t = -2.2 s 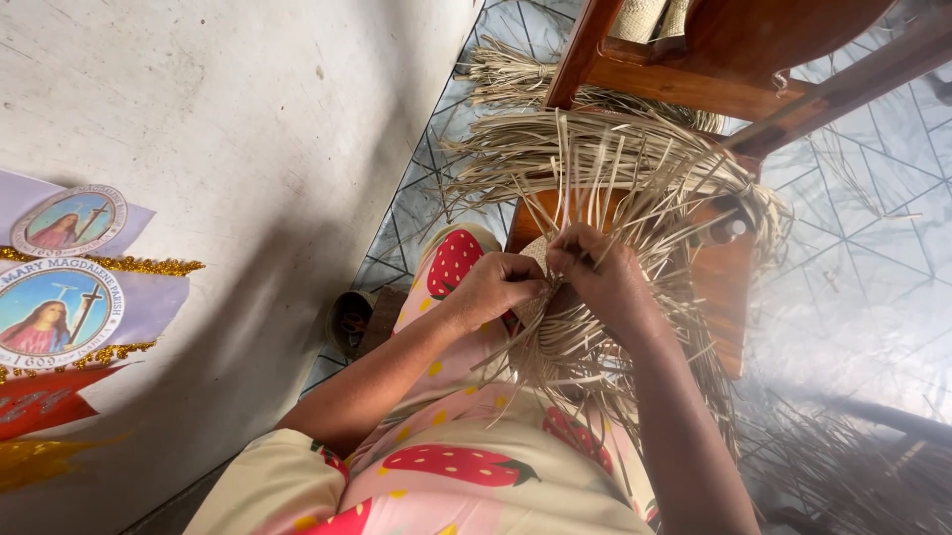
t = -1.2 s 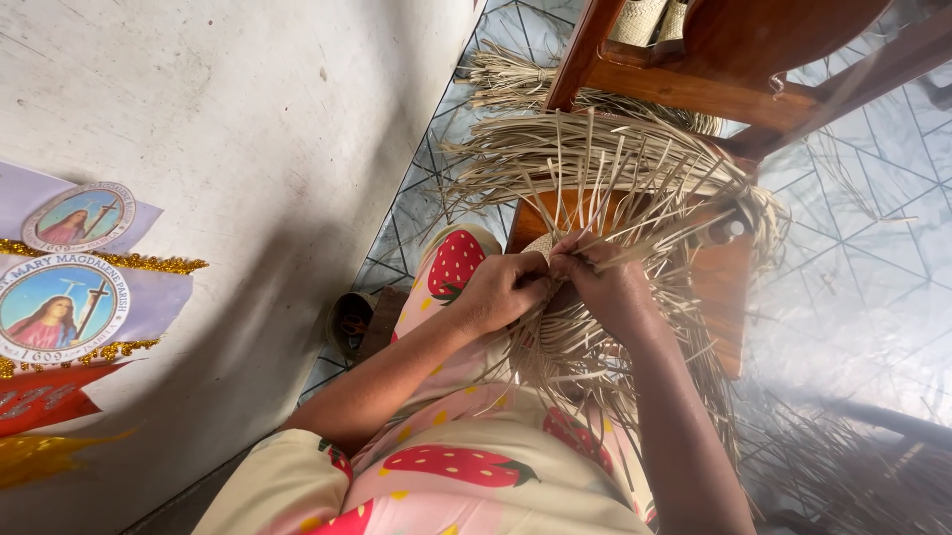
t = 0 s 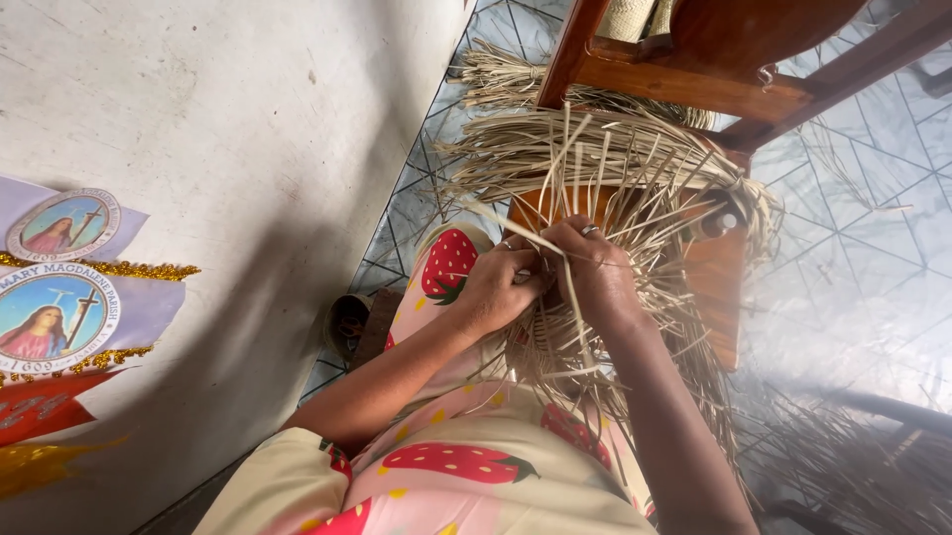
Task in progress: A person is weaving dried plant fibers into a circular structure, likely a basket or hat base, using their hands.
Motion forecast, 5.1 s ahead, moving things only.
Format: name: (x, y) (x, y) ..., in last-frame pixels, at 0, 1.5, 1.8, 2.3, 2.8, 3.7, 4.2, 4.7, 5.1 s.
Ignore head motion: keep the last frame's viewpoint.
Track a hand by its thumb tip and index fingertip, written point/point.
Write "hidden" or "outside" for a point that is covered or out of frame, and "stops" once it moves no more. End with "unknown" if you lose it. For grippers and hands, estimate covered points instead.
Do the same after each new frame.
right hand: (547, 255)/(543, 252) (557, 300)/(552, 288) (560, 287)/(561, 280) (565, 286)/(561, 282) (562, 278)/(555, 270) (560, 258)/(568, 255) (570, 285)/(572, 278) (563, 252)/(565, 255) (566, 261)/(562, 259)

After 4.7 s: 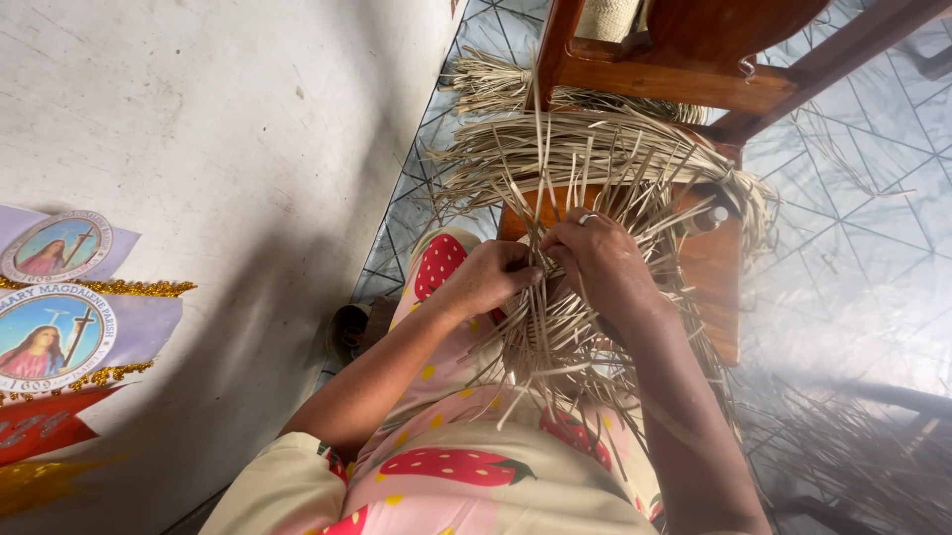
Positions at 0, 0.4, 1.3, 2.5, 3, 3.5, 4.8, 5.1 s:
left hand: (542, 274)/(521, 288) (546, 272)/(521, 285) (545, 265)/(524, 270) (546, 272)/(549, 256) (550, 276)/(549, 260) (538, 270)/(535, 282) stops
right hand: (550, 251)/(553, 255) (553, 261)/(549, 259) (552, 259)/(561, 262) (556, 267)/(553, 265) (541, 259)/(547, 241) (537, 248)/(544, 242) (540, 249)/(541, 246) (546, 278)/(551, 272)

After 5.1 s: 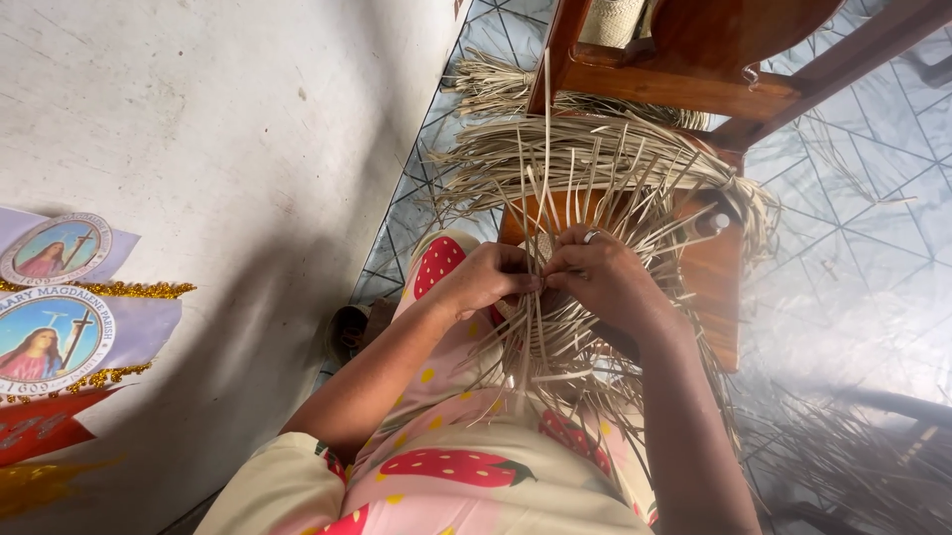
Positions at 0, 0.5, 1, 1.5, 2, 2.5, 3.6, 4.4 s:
partly woven straw basket with loose strands: (558, 308) (558, 308) (558, 307) (561, 309) (558, 307) (560, 304) (564, 304) (583, 284)
right hand: (547, 284)/(553, 278) (546, 272)/(549, 273) (560, 270)/(561, 263) (552, 248)/(561, 251) (575, 286)/(570, 274) (567, 236)/(563, 225) (549, 280)/(550, 269) (481, 359)/(470, 351)

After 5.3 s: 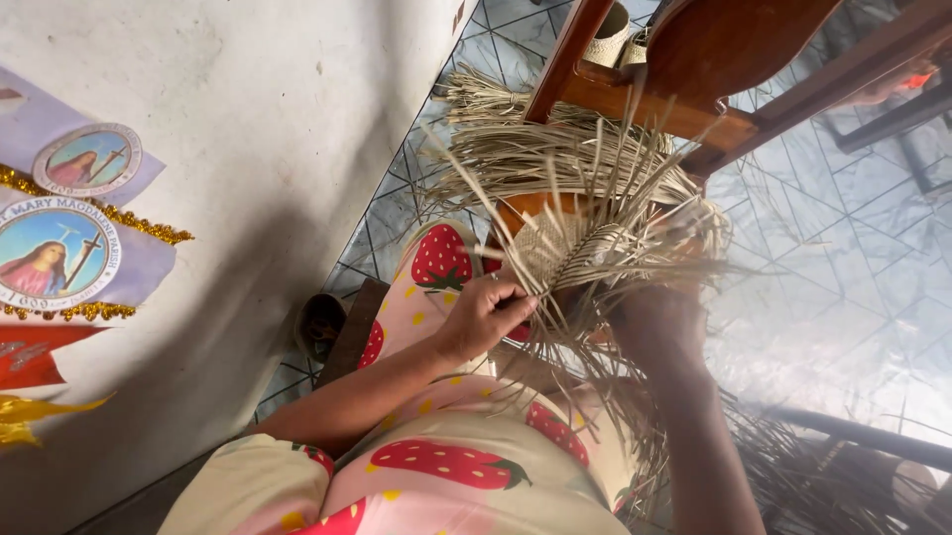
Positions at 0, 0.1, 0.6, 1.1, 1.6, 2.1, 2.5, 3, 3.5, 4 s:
partly woven straw basket with loose strands: (573, 270) (565, 272) (559, 286) (549, 284) (535, 282) (550, 280) (557, 285) (566, 286) (551, 288) (543, 286)
left hand: (536, 300)/(525, 314) (530, 310)/(521, 325) (525, 318)/(519, 332) (521, 298)/(518, 315) (516, 293)/(516, 307) (526, 301)/(528, 305) (523, 295)/(525, 297) (551, 307)/(534, 312) (537, 301)/(533, 304) (537, 296)/(535, 292)
right hand: (602, 337)/(617, 336) (605, 333)/(619, 331) (594, 328)/(610, 328) (599, 295)/(596, 281) (525, 288)/(528, 283) (566, 233)/(574, 238) (616, 319)/(623, 305) (581, 332)/(599, 311) (592, 299)/(591, 287) (540, 286)/(545, 283)

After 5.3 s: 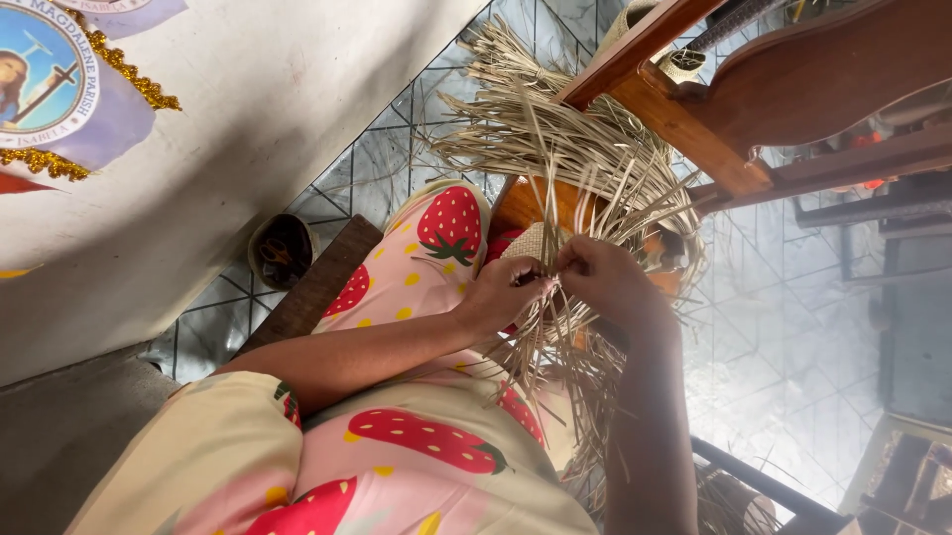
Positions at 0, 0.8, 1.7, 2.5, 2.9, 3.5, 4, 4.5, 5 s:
left hand: (548, 279)/(548, 284) (547, 277)/(549, 282) (547, 279)/(550, 276) (537, 285)/(544, 284) (537, 291)/(542, 287) (539, 289)/(546, 285) (537, 287)/(542, 287) (537, 291)/(539, 291) (530, 292)/(524, 287)
right hand: (563, 278)/(559, 275) (562, 277)/(563, 274) (570, 273)/(576, 265) (557, 299)/(557, 288) (546, 279)/(549, 276) (544, 288)/(553, 263) (545, 282)/(551, 250) (546, 280)/(547, 270) (547, 279)/(547, 269)

